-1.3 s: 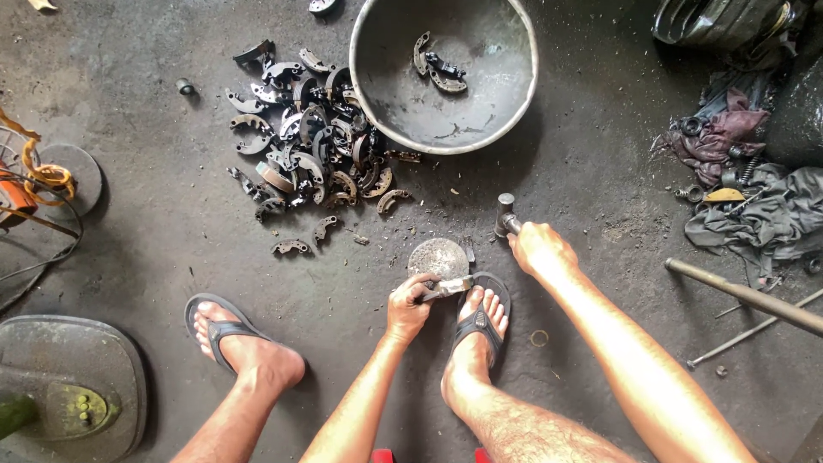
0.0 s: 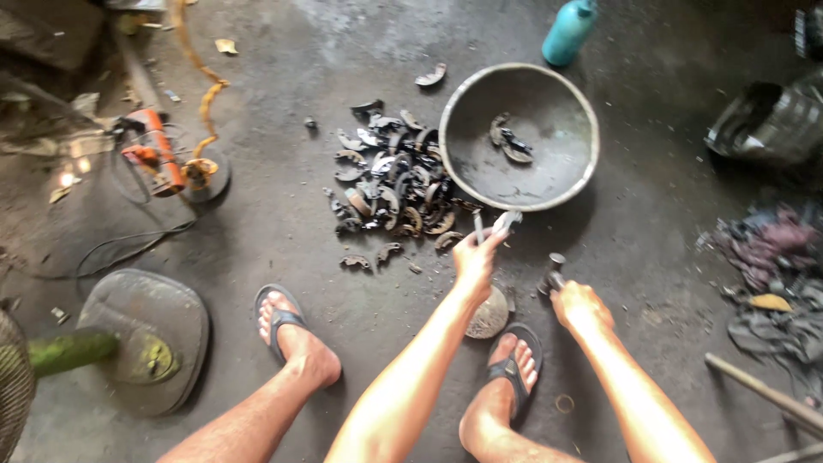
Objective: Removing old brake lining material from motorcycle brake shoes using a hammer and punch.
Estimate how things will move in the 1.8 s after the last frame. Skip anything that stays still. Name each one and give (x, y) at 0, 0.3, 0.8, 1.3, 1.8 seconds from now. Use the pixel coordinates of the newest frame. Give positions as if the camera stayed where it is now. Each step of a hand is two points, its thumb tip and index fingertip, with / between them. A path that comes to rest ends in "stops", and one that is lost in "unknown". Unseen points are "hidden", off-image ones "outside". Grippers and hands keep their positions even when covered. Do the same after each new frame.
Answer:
small metal hammer: (554, 277) (553, 277) (552, 277) (551, 278) (542, 303)
steel punch rod: (478, 229) (474, 212) (366, 264) (454, 304) (405, 286)
curved metal brake shoe: (507, 223) (483, 144) stops
dark curved brake shoe: (387, 251) (387, 251) (382, 253) (472, 305) (477, 297)
left hand: (504, 232)/(498, 230) (497, 217)/(491, 209) (382, 262)/(367, 259) (461, 306)/(463, 284) (466, 315)/(449, 289)
right hand: (551, 292)/(565, 296) (551, 293)/(565, 297) (549, 297)/(566, 301) (550, 296)/(566, 302) (535, 321)/(546, 322)

